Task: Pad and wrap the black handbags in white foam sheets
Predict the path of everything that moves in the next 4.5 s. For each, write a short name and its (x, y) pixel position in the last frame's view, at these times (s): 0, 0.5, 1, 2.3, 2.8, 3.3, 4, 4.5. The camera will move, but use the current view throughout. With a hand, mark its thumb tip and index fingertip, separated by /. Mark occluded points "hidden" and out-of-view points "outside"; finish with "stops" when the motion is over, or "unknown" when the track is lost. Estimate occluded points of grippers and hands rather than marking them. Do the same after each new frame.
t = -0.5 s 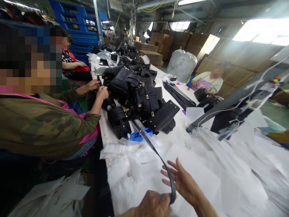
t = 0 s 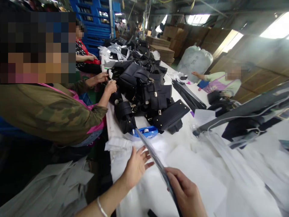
black strap in translucent sleeve: (160, 168) outside outside hidden hidden hidden hidden outside
left hand: (138, 149)/(149, 149) (198, 201)/(193, 196) unknown

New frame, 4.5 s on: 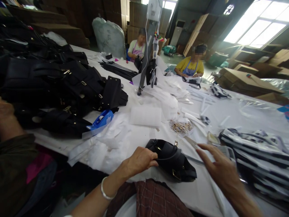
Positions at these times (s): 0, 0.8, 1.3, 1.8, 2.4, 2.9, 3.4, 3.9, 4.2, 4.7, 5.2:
black strap in translucent sleeve: (174, 154) (177, 149) (178, 142) (176, 139) (178, 141) (179, 140) (180, 140) (180, 139) (179, 139) (173, 143) (173, 142)
small black handbag with gold buckles: (172, 160) (159, 144) (158, 142) (156, 142) (158, 146) (159, 146) (160, 149) (161, 150) (161, 149) (159, 148) (162, 151)
left hand: (158, 165)/(155, 163) (155, 148)/(156, 140) (159, 147)/(158, 144) (159, 146)/(159, 144) (161, 152)/(160, 146) (160, 148)/(160, 145) (161, 149)/(160, 146) (155, 145)/(155, 146) (152, 141)/(150, 143) (140, 139)/(139, 140) (155, 147)/(155, 143)
right hand: (196, 153)/(195, 147) (161, 139)/(164, 146) (159, 143)/(161, 144) (158, 139)/(161, 143) (160, 144)/(163, 147) (159, 144)/(162, 147) (159, 146)/(163, 152) (158, 145)/(162, 148) (157, 143)/(159, 148) stops

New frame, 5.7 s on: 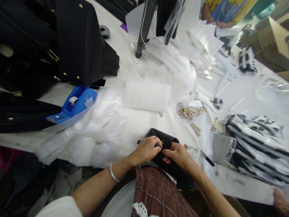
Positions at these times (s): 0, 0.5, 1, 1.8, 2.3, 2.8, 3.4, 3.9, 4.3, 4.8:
black strap in translucent sleeve: (191, 149) (192, 149) (193, 150) (204, 147) (234, 164) (210, 152) (244, 122) (248, 132) (271, 135) (271, 137)
small black handbag with gold buckles: (169, 158) (167, 155) (174, 157) (172, 148) (182, 151) (182, 151) (182, 151) (188, 162) (189, 166) (183, 161)
left hand: (159, 148)/(161, 148) (159, 146)/(161, 144) (160, 143)/(164, 136) (166, 127)/(179, 120) (225, 216)/(212, 187) (227, 185)/(218, 174) (191, 182)/(181, 168) (211, 193)/(197, 174) outside/(202, 186) outside/(191, 194)
right hand: (163, 152)/(162, 149) (166, 150)/(164, 149) (180, 139)/(177, 140) (217, 159)/(215, 158) (266, 152)/(231, 149) outside/(191, 213) (211, 178)/(199, 169) (209, 199)/(196, 188) (230, 178)/(217, 169) (209, 190)/(201, 182)

